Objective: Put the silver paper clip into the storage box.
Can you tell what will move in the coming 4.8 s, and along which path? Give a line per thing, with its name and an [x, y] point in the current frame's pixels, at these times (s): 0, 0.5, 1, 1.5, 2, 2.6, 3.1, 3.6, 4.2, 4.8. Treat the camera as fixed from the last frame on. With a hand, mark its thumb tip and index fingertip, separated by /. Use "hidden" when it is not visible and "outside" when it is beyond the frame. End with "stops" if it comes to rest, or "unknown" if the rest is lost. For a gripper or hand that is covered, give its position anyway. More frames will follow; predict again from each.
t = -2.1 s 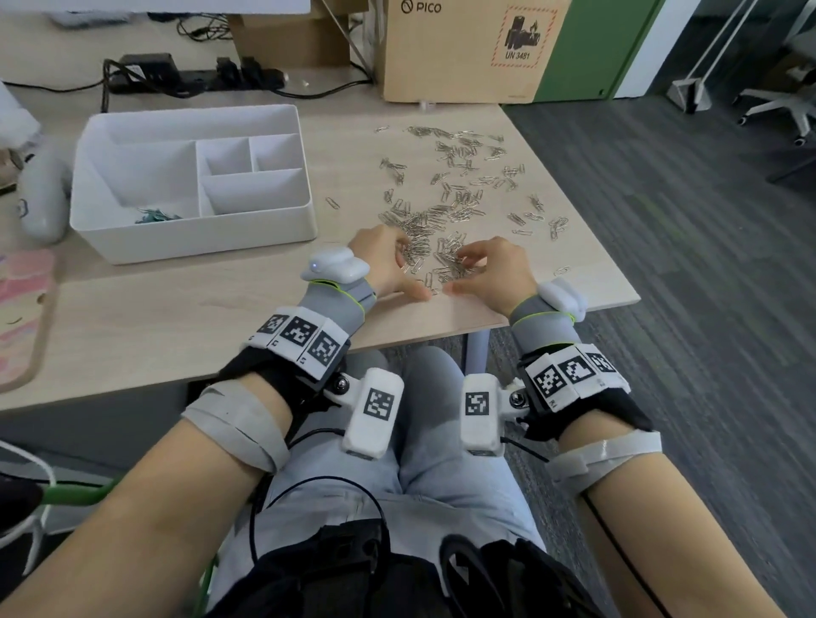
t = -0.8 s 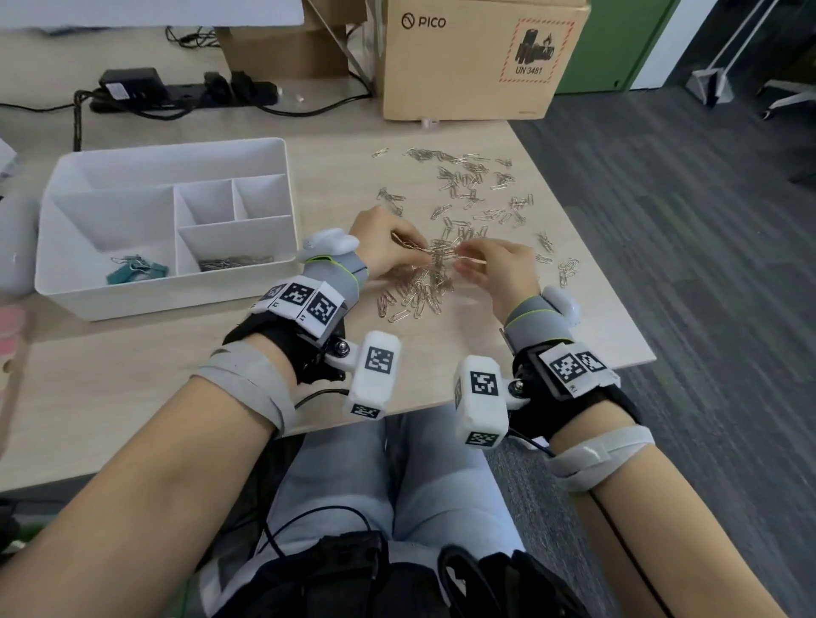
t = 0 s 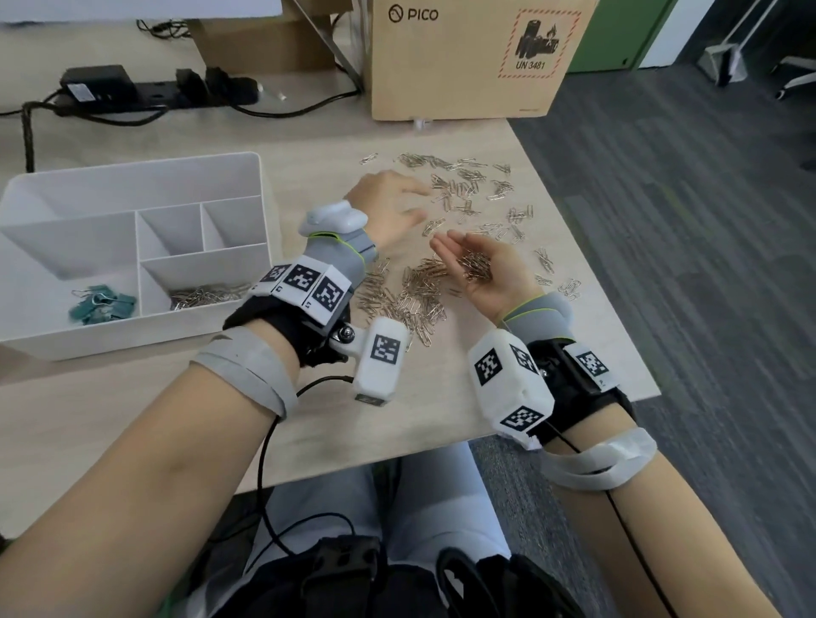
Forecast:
bunch of silver paper clips: [476, 266] [489, 281] [489, 304] [468, 299] [470, 287] [467, 289] [492, 302] [468, 301] [398, 274] [243, 261]
left hand: [427, 208]/[430, 191] [452, 331]/[447, 258] [434, 310]/[431, 291] [462, 284]/[459, 268] [452, 256]/[460, 233] [441, 342]/[419, 289] [438, 311]/[437, 301] [429, 279]/[431, 270] [385, 247]/[393, 233] [168, 229]/[195, 209]
right hand: [461, 238]/[450, 234] [479, 254]/[469, 247] [485, 276]/[465, 270] [465, 274]/[451, 272] [458, 263]/[447, 261] [456, 266]/[450, 268] [474, 278]/[472, 275] [467, 271]/[458, 276] [387, 250]/[367, 243] [233, 235]/[200, 246]

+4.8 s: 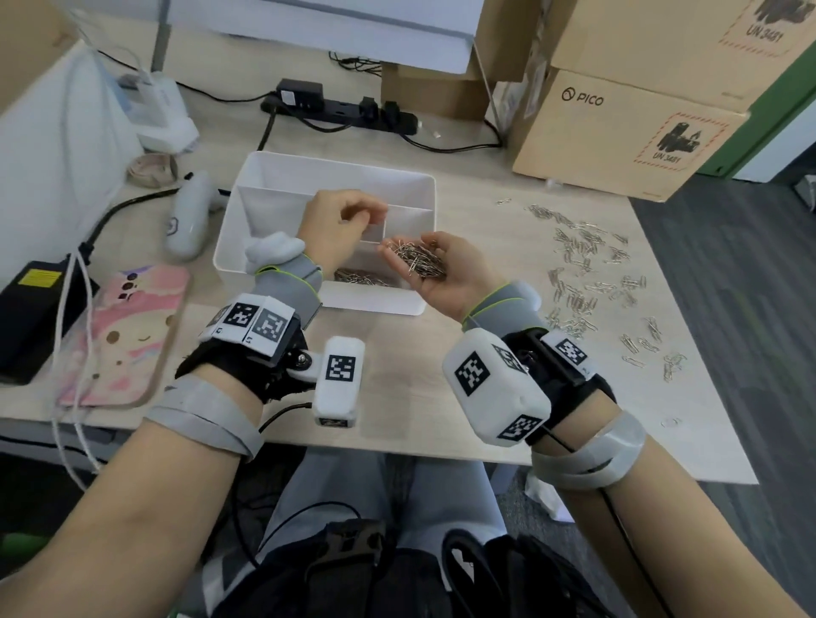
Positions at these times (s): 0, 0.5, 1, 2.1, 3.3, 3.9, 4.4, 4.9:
bunch of silver paper clips: [420, 259] [387, 267] [362, 278] stops
pile of loose silver paper clips: [587, 278] [587, 278] [587, 278] [587, 278] [587, 278] [587, 278] [587, 278] [581, 299]
left hand: [359, 219]/[383, 208] [350, 222]/[380, 212] [354, 225]/[380, 217] [330, 361]/[329, 354] [451, 267]/[465, 261] [492, 312]/[482, 292] [545, 327]/[550, 298] [587, 302]/[592, 282]
right hand: [415, 236]/[396, 238] [388, 237]/[367, 251] [386, 237]/[378, 246] [413, 283]/[400, 287] [508, 294]/[498, 282] [545, 365]/[564, 350] [572, 337]/[572, 320] [603, 321]/[605, 328]

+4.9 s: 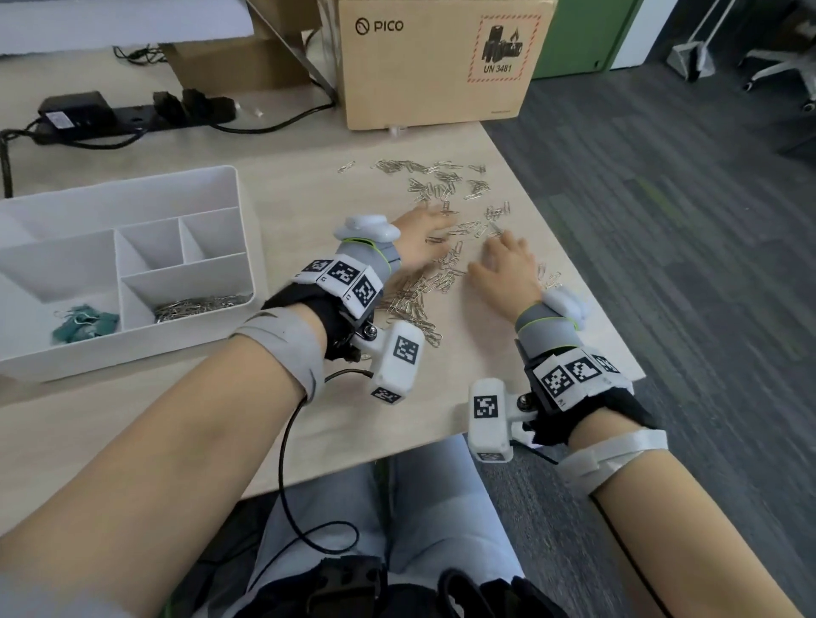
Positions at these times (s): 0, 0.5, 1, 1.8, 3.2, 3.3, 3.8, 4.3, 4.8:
pile of loose silver paper clips: [440, 248] [440, 242] [433, 259] [433, 257] [415, 300] [412, 303] [432, 298] [415, 301] [411, 312]
left hand: [449, 249]/[453, 225] [409, 183]/[418, 166] [421, 181]/[417, 177] [417, 190]/[427, 166] [424, 267]/[436, 242] [421, 270]/[434, 250] [412, 272]/[416, 236] [406, 317]/[400, 266] [382, 364]/[363, 318]
right hand: [469, 264]/[480, 269] [477, 215]/[478, 195] [429, 211]/[440, 200] [432, 191]/[430, 172] [441, 274]/[452, 257] [433, 280]/[441, 266] [513, 304]/[554, 290] [410, 318]/[458, 287] [458, 340]/[462, 317]

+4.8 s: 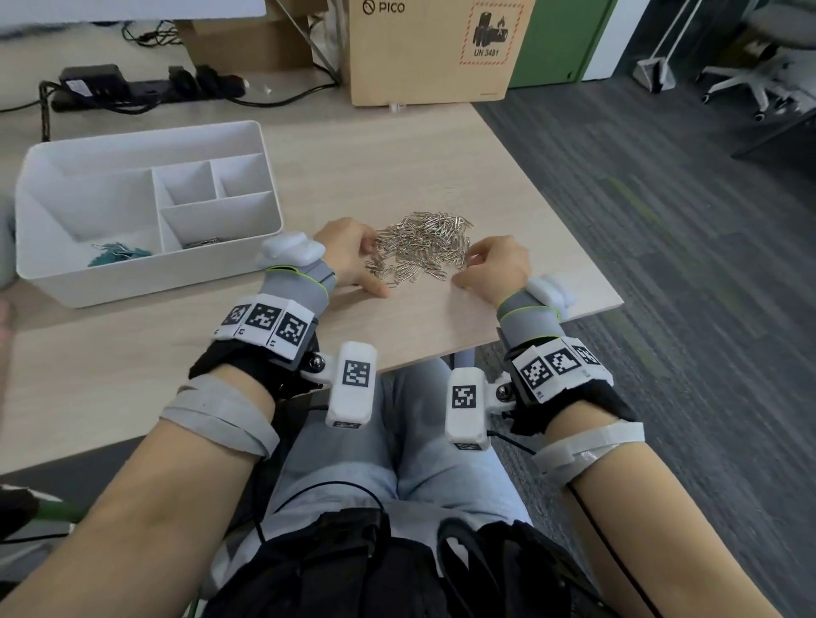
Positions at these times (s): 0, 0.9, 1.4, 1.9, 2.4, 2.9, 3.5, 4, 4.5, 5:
bunch of silver paper clips: [418, 242] [427, 239] [428, 238] [410, 214] [447, 182] [483, 216] [490, 226] [477, 226] [489, 224] [514, 230]
pile of loose silver paper clips: [421, 245] [428, 237] [438, 230] stops
left hand: [394, 296]/[374, 259] [427, 235]/[420, 209] [435, 275]/[437, 225] [424, 234]/[422, 221] [461, 206]/[464, 192] [458, 202]/[450, 192] [447, 247]/[446, 231] [459, 214]/[465, 201] [486, 204]/[493, 193] [480, 274]/[477, 239]
right hand: [461, 278]/[463, 259] [434, 233]/[435, 220] [464, 220]/[453, 220] [464, 211]/[449, 206] [458, 185]/[438, 185] [479, 201]/[467, 198] [488, 211]/[478, 204] [482, 207]/[466, 208] [483, 216]/[473, 208] [512, 211]/[507, 208]

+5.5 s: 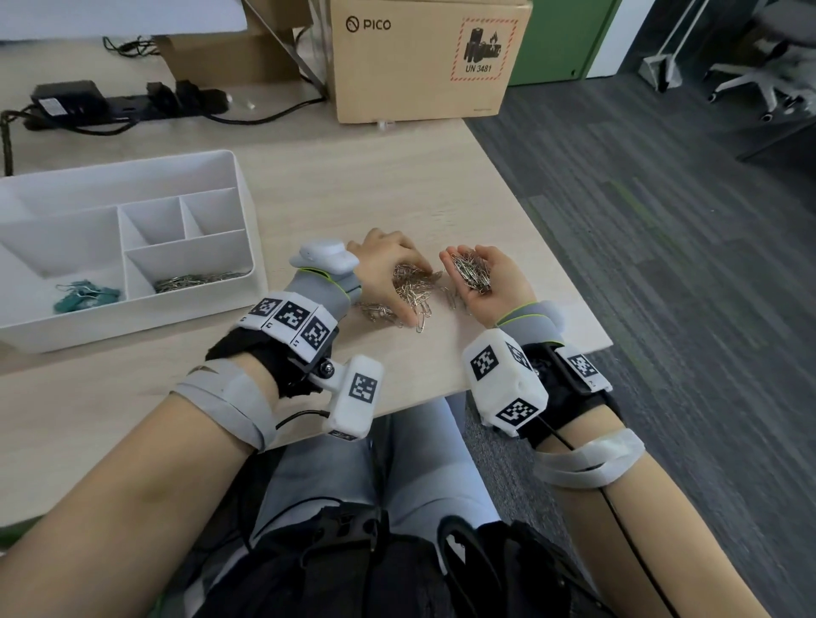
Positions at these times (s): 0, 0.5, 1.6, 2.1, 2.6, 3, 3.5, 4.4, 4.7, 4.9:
bunch of silver paper clips: [473, 271] [466, 271] [441, 254] [397, 249] [246, 245] [242, 257] [198, 276] stops
pile of loose silver paper clips: [408, 293] [408, 293] [408, 293] [408, 293] [408, 293] [408, 293] [408, 293] [408, 293] [408, 293] [375, 305]
left hand: [420, 324]/[429, 274] [416, 283]/[420, 269] [433, 234]/[443, 223] [338, 218]/[357, 213] [143, 208]/[167, 194] [159, 218]/[187, 203] [157, 222]/[184, 206] [241, 231]/[273, 221] [333, 264]/[350, 244] [370, 277]/[374, 251]
right hand: [472, 246]/[465, 245] [469, 248]/[452, 245] [430, 235]/[419, 225] [390, 227]/[371, 225] [225, 226]/[196, 234] [209, 234]/[192, 244] [196, 225]/[192, 255] [333, 237]/[320, 240] [408, 245]/[400, 236] [396, 266]/[399, 249]

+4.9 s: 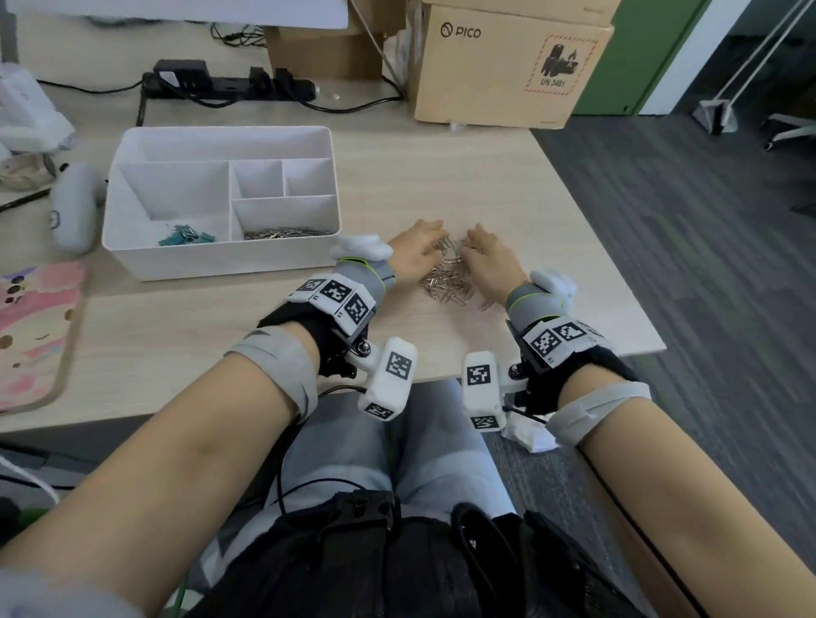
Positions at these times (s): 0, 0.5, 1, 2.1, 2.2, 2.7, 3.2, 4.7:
bunch of silver paper clips: [449, 270] [454, 273] [465, 284] [461, 245] [461, 239] [504, 231] [531, 260] [516, 276]
pile of loose silver paper clips: [450, 274] [460, 277] [467, 286] stops
left hand: [438, 256]/[443, 234] [453, 300]/[440, 243] [491, 317]/[474, 261] [473, 268]/[471, 253] [475, 262]/[472, 248] [515, 259]/[522, 245] [497, 258]/[495, 248] [457, 284]/[455, 273]
right hand: [464, 249]/[465, 236] [502, 266]/[506, 249] [470, 280]/[464, 254] [508, 261]/[502, 262] [515, 254]/[506, 259] [505, 238]/[493, 224] [521, 243]/[510, 240] [513, 258]/[495, 253]

